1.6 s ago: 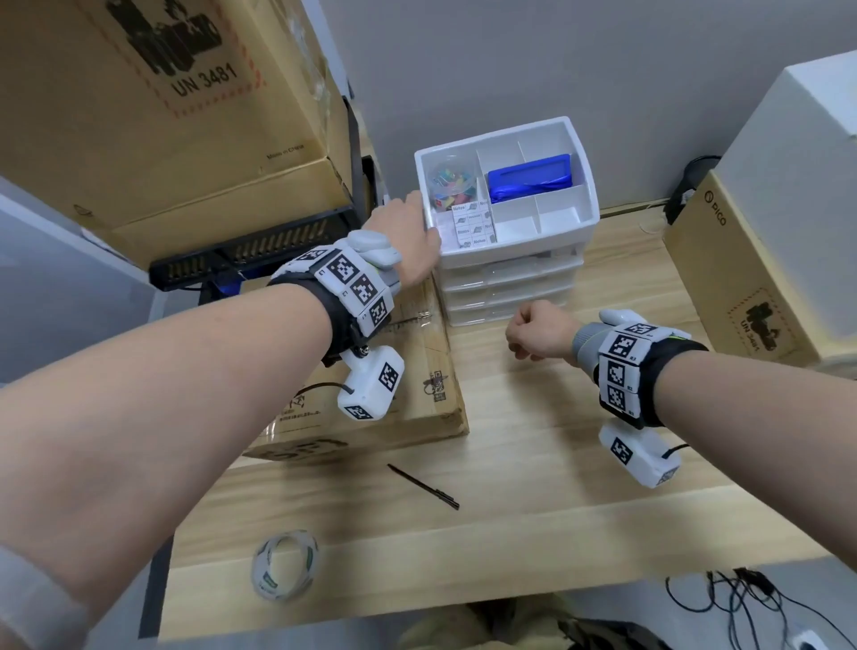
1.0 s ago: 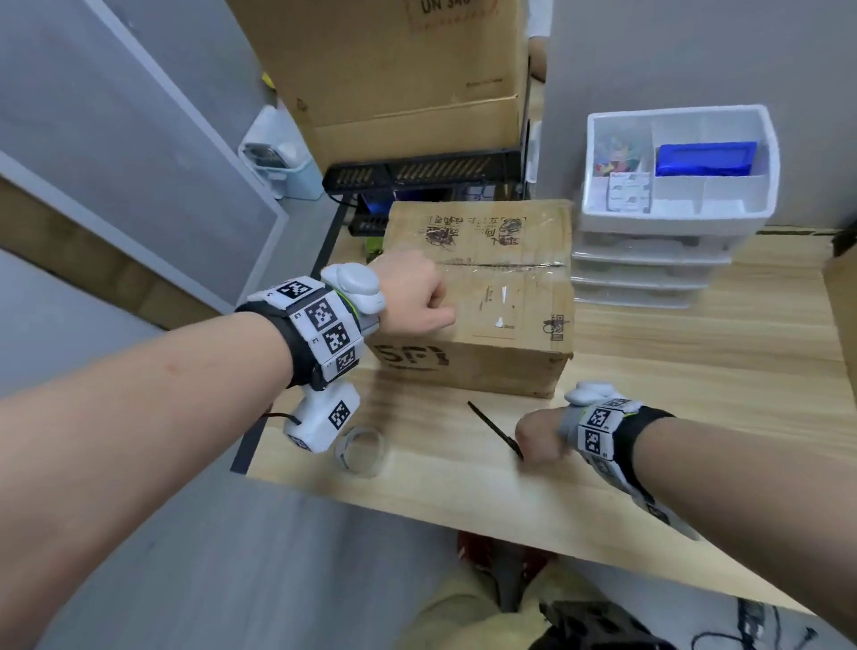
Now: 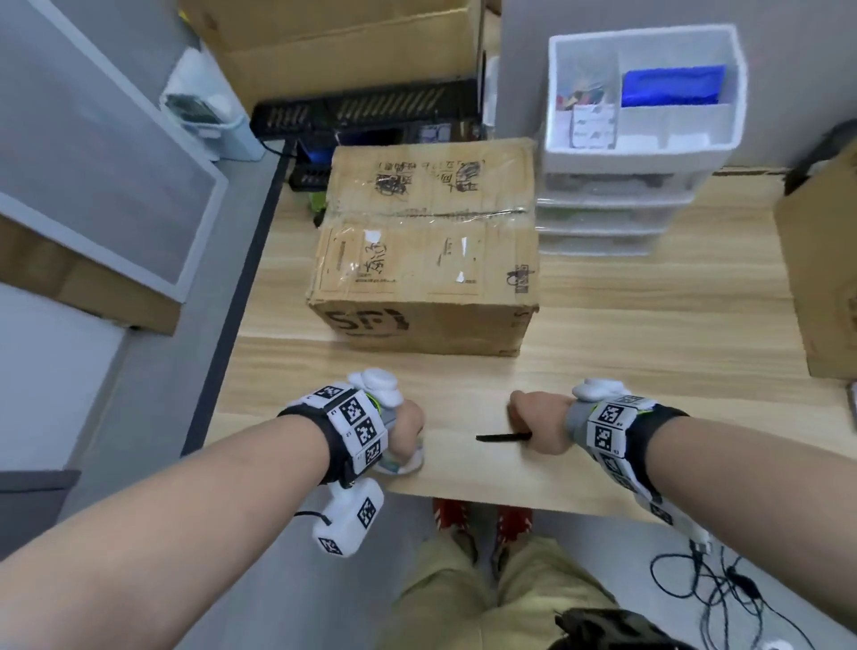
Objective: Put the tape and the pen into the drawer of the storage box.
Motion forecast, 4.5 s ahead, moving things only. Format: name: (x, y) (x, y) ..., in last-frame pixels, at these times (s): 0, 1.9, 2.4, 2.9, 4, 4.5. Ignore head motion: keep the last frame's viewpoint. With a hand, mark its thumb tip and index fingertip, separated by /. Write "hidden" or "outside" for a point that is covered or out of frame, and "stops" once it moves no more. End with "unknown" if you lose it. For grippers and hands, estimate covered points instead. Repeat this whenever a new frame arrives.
black pen: (506, 437) (577, 258) (575, 292) (579, 317) (686, 274) hidden
roll of clear tape: (402, 458) (556, 166) (559, 166) (561, 166) (605, 207) (581, 251)
clear plastic drawer: (596, 245) (587, 239) (597, 265) (599, 268) (602, 259) (602, 259)
left hand: (395, 450)/(395, 449) (571, 97)/(579, 98) unknown
right hand: (538, 434)/(528, 422) (600, 252)/(599, 243) (600, 284)/(600, 276) (608, 307)/(606, 299) (618, 207)/(629, 208) (590, 252)/(593, 249)

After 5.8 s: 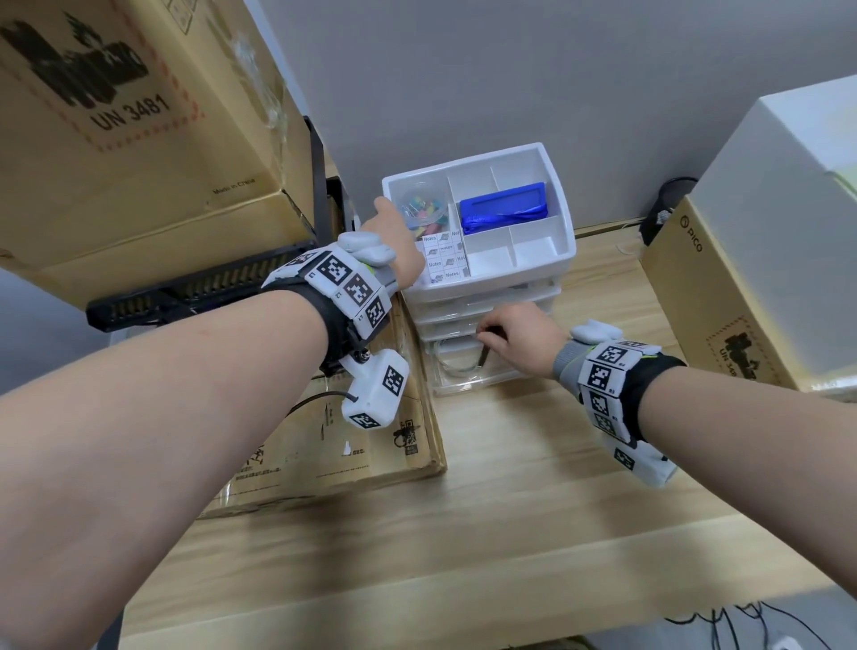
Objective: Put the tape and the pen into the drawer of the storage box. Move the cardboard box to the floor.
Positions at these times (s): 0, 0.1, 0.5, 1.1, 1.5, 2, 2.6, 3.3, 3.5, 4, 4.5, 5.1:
black pen: (486, 351) (483, 358) (507, 343) (508, 338) (530, 342) hidden hidden hidden hidden hidden hidden hidden
clear plastic drawer: (487, 369) (487, 369) (487, 369) (487, 369) (491, 365) (487, 343) (484, 339) (479, 346) (465, 346) stops
taped SF cardboard box: (341, 436) (341, 436) (341, 436) (341, 436) (341, 436) (341, 436) (341, 436) (341, 436) (341, 436) (285, 427) stops
right hand: (479, 331)/(477, 334) (487, 334)/(486, 338) (527, 338)/(521, 342) (509, 366)/(514, 368) (489, 396)/(498, 402) (479, 390)/(476, 359) (474, 382)/(472, 345) (479, 384)/(479, 349) (471, 382)/(472, 354) (396, 322)/(408, 353) (364, 338)/(396, 353) (348, 356)/(394, 365)

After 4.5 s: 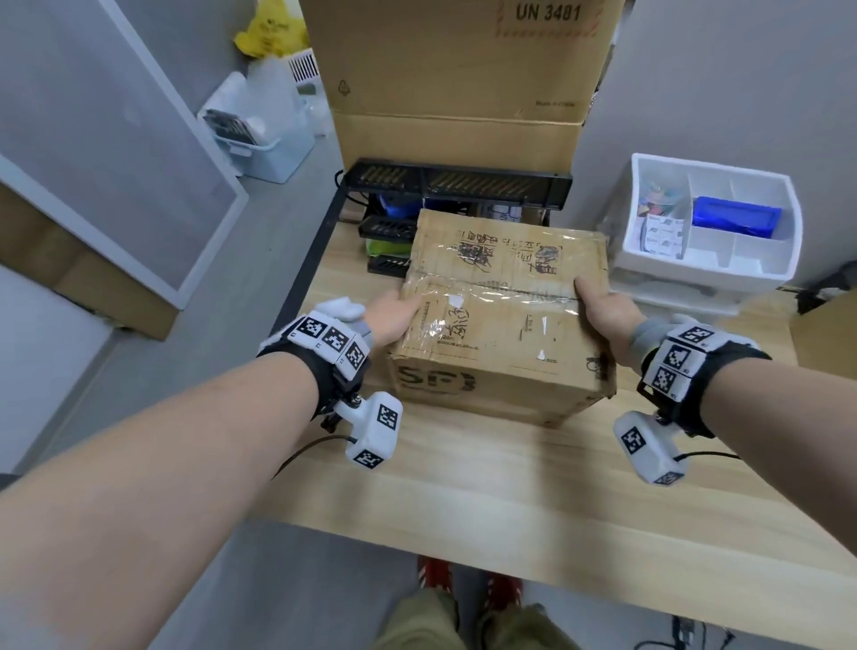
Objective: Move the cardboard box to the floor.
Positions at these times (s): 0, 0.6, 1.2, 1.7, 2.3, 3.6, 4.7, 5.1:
taped SF cardboard box: (502, 315) (506, 310) (478, 330) (299, 389) outside outside outside outside
left hand: (419, 296)/(409, 309) (448, 274)/(424, 304) (415, 283)/(411, 317) (214, 354)/(213, 385) outside unknown
right hand: (577, 275)/(578, 304) (561, 283)/(573, 313) (522, 303)/(538, 311) (359, 312)/(380, 303) outside outside outside outside

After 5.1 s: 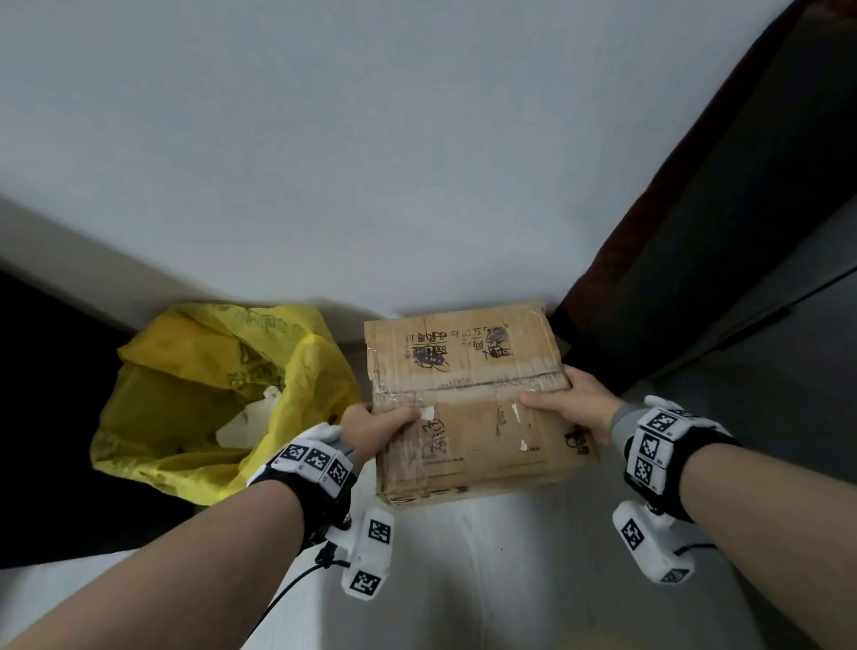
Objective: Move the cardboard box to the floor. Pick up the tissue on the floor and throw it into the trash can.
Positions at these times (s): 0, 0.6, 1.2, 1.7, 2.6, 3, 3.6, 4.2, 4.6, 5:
taped SF cardboard box: (475, 402) (461, 372) (460, 375) (421, 358) (421, 358) (421, 358) (421, 358) hidden hidden hidden
left hand: (417, 413)/(397, 415) (415, 389)/(398, 392) (414, 384)/(395, 391) (392, 413)/(379, 444) unknown
right hand: (519, 399)/(530, 378) (503, 373)/(512, 352) (496, 375)/(505, 359) (496, 394)/(499, 390) unknown

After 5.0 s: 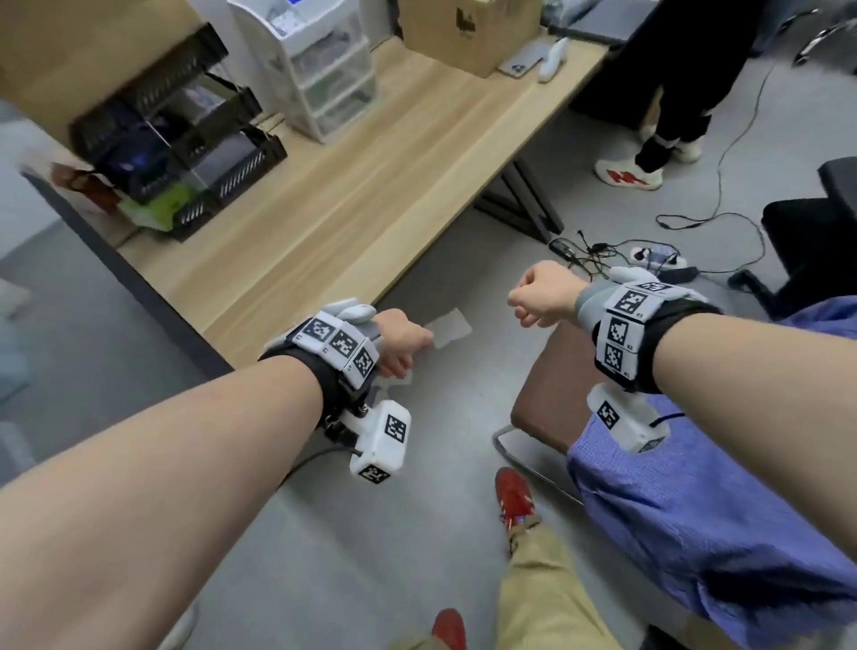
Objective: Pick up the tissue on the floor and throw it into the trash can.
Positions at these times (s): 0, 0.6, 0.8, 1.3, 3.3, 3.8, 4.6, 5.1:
crumpled white tissues: (394, 379) (394, 379) (394, 379) (392, 366) (403, 427) (427, 369) (638, 394) (650, 640)
white tissue sheet: (449, 327) (449, 327) (449, 327) (439, 331) (432, 366) (433, 364) (648, 391) outside
left hand: (431, 345)/(419, 361) (434, 371)/(425, 380) (416, 382)/(411, 388) (404, 380)/(394, 381) (402, 418)/(400, 420) (427, 362)/(430, 366) (648, 406)/(646, 390) outside
right hand: (517, 305)/(516, 302) (456, 320)/(460, 327) (442, 328)/(446, 335) (438, 344)/(441, 343) (437, 371)/(441, 365) (441, 362)/(437, 365) (639, 389)/(634, 378) (762, 635)/(776, 620)

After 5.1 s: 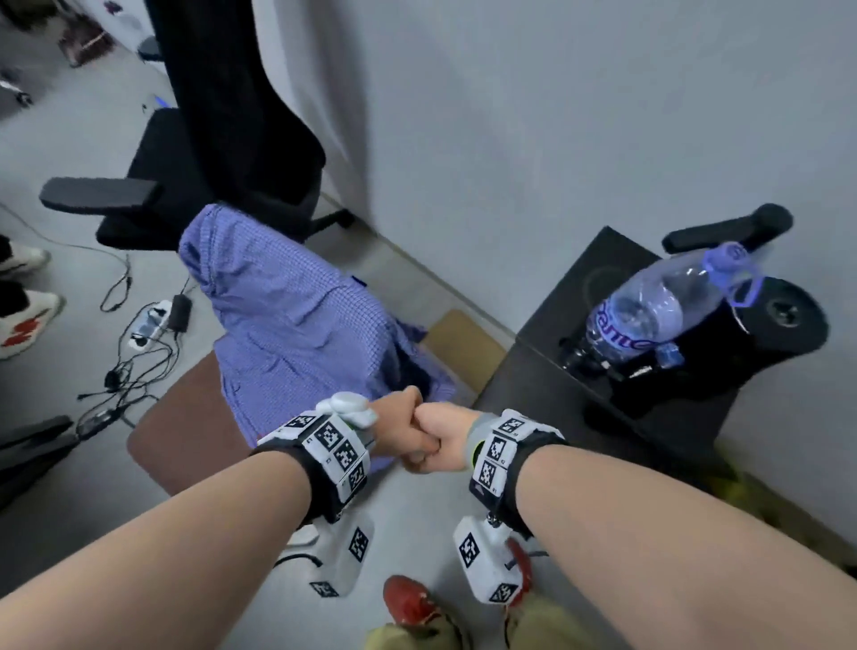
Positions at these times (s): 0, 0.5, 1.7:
crumpled white tissues: (447, 499) (689, 548) (737, 489)
white tissue sheet: (449, 502) (692, 556) (739, 491)
left hand: (437, 451)/(423, 420) (687, 561)/(656, 542) (733, 450)/(725, 452)
right hand: (417, 437)/(403, 428) (691, 550)/(678, 533) (719, 497)/(725, 489)

